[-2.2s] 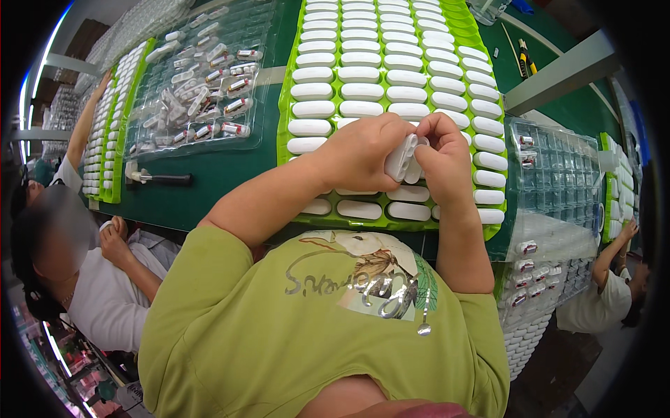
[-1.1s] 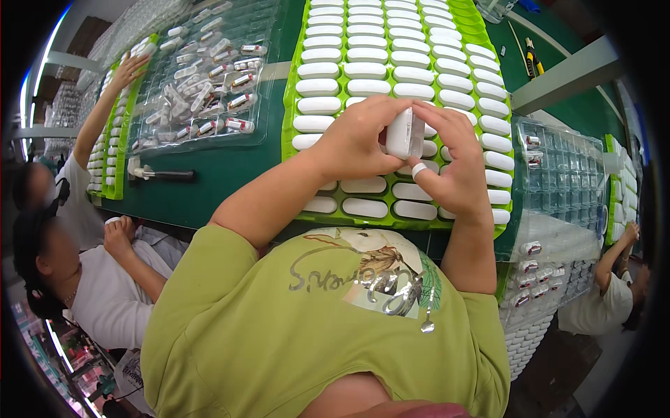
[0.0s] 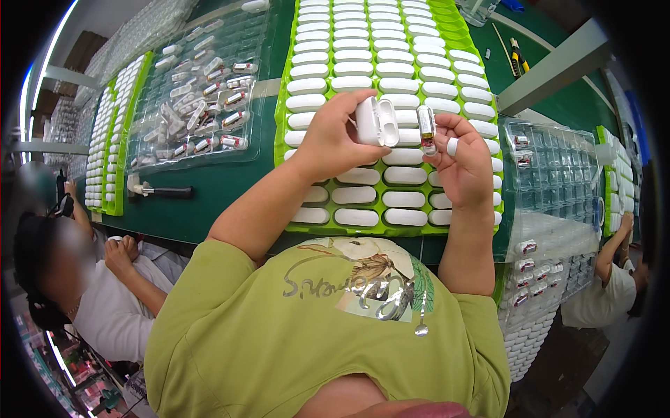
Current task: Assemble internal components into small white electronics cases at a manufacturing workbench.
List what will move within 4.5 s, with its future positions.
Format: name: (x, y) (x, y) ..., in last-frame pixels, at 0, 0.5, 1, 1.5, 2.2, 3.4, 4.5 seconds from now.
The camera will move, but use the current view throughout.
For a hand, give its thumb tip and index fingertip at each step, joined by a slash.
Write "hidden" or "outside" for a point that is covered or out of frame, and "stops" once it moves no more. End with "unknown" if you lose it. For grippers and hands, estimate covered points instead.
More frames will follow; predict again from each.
white earbud charging case: (376, 122) (387, 184) (384, 155) (379, 153) (388, 144) (395, 158) (397, 156)
white insert with battery and circuit board: (426, 129) (419, 154) (418, 128) (415, 125) (425, 144) (407, 158) (406, 155)
left hand: (382, 154)/(378, 101) (371, 218)/(411, 166) (367, 188)/(406, 137) (360, 183)/(401, 136) (388, 180)/(397, 117) (391, 186)/(399, 133) (393, 193)/(401, 133)
right hand: (440, 134)/(434, 117) (436, 141)/(423, 137) (421, 131)/(424, 110) (409, 154)/(427, 104) (419, 168)/(437, 111) (407, 183)/(410, 132) (399, 186)/(401, 134)

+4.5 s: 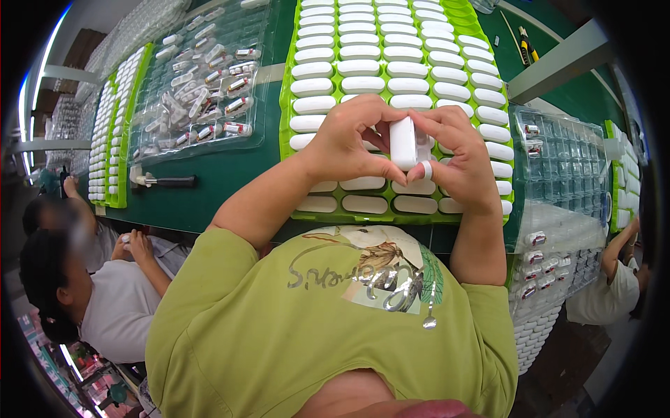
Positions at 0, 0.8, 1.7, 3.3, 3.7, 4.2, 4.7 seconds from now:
white earbud charging case: (405, 143) (469, 83) (455, 58) (401, 130) (475, 29) (462, 30) (469, 32)
left hand: (402, 181)/(410, 119) (459, 36)/(437, 55) (441, 60)/(411, 21) (402, 135)/(402, 105) (393, 115)/(392, 100) (377, 109)/(379, 101) (374, 109)/(377, 102)
right hand: (408, 173)/(409, 120) (507, 71)/(482, 71) (529, 60)/(485, 71) (417, 144)/(410, 117) (481, 33)/(479, 25) (467, 53)/(466, 48) (570, 270)/(571, 272)

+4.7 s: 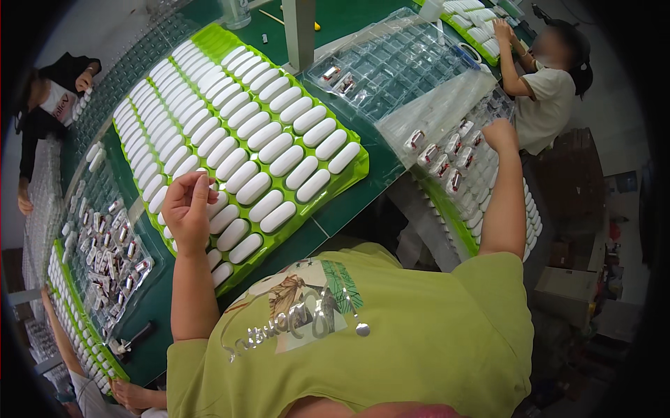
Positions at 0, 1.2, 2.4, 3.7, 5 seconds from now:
white earbud charging case: (96, 161) (96, 161) (102, 154) (206, 202) (214, 200)
white insert with battery and circuit board: hidden (217, 190) (222, 171) (220, 186) (228, 188)
left hand: (201, 180)/(201, 174) (207, 172)/(228, 164) (97, 166)/(93, 162) (234, 212)/(207, 179) (240, 219)/(214, 175)
right hand: (484, 127)/(488, 127) (231, 190)/(221, 184) (232, 198)/(212, 151) (237, 206)/(207, 162) (241, 209)/(213, 172)

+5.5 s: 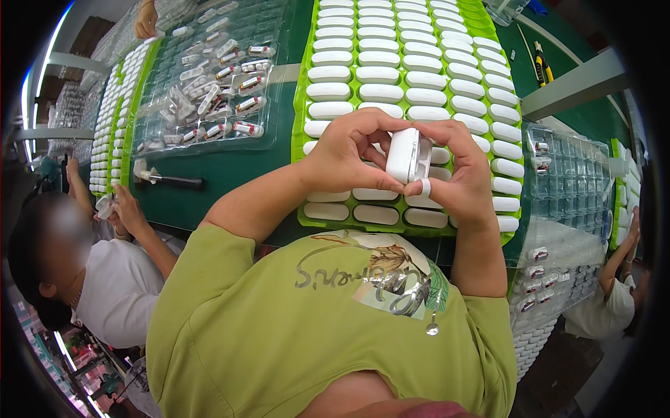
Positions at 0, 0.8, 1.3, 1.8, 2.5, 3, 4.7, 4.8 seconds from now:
white earbud charging case: (403, 155) (405, 180) (398, 149) (403, 140) (401, 150) (405, 158) (489, 133) (514, 140)
white insert with battery and circuit board: (416, 156) (437, 135) (425, 121) (444, 137) (418, 151) (419, 160) hidden hidden
left hand: (399, 189)/(412, 129) (388, 209)/(420, 145) (373, 162)/(407, 123) (394, 175)/(404, 111) (398, 187)/(409, 122) (398, 190)/(413, 127) (491, 103)/(461, 107) (525, 119)/(489, 116)
right hand: (406, 187)/(417, 131) (459, 124)/(434, 129) (422, 159)/(437, 108) (438, 168)/(457, 106) (417, 179)/(427, 121) (421, 185)/(425, 133) (503, 128)/(492, 123) (560, 137)/(518, 131)

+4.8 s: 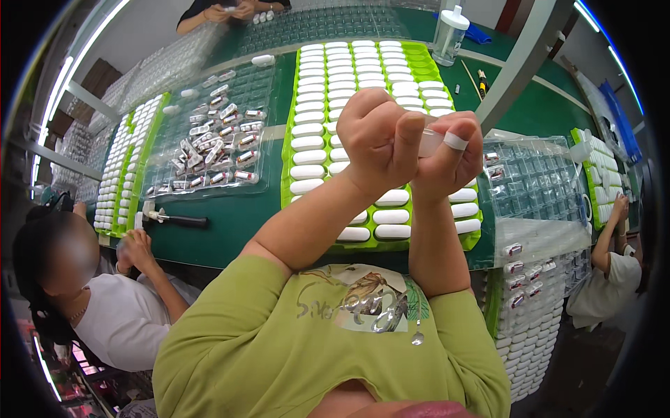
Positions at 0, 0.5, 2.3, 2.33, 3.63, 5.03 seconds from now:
white earbud charging case: (428, 137) (436, 115) (433, 76) (430, 77) hidden hidden
white earbud charging case: (263, 61) (263, 61) (263, 61) (263, 61) (267, 61) (372, 166)
left hand: (417, 115)/(409, 128) (413, 76)/(413, 108) (381, 169)/(382, 152) (380, 169)/(381, 153) (260, 67)/(260, 60) (362, 184)/(372, 152)
right hand: (461, 121)/(437, 134) (472, 98)/(445, 112) (437, 73)/(439, 66) (436, 77)/(436, 70) (425, 176)/(429, 179) (536, 289)/(542, 287)

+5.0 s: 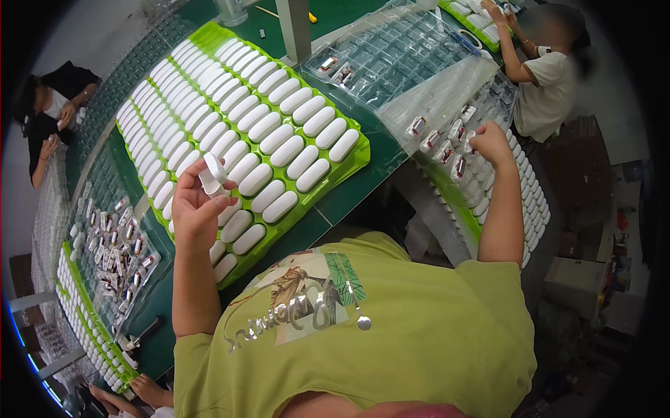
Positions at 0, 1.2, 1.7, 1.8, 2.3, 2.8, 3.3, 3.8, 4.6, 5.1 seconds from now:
white earbud charging case: (214, 175) (200, 175) (212, 184) (223, 194) (174, 212) (174, 209) (168, 199) (167, 194) (180, 192) (188, 182)
white insert with battery and circuit board: (470, 141) hidden (394, 193) (377, 182) (226, 165) (227, 180) (225, 166) (243, 93) (224, 146) (232, 123)
left hand: (220, 196)/(210, 160) (198, 193)/(198, 155) (217, 206)/(207, 160) (229, 214)/(220, 161) (193, 221)/(202, 166) (178, 226)/(210, 169) (169, 224)/(199, 162) (159, 217)/(191, 157) (203, 215)/(215, 164) (226, 197)/(206, 149)
right hand: (474, 140)/(479, 135) (374, 210)/(367, 192) (401, 185)/(401, 166) (384, 174)/(386, 151) (225, 147)/(219, 143) (250, 196)/(204, 159) (248, 190)/(209, 148) (278, 65)/(219, 111) (231, 150)/(230, 144) (237, 149)/(229, 100)

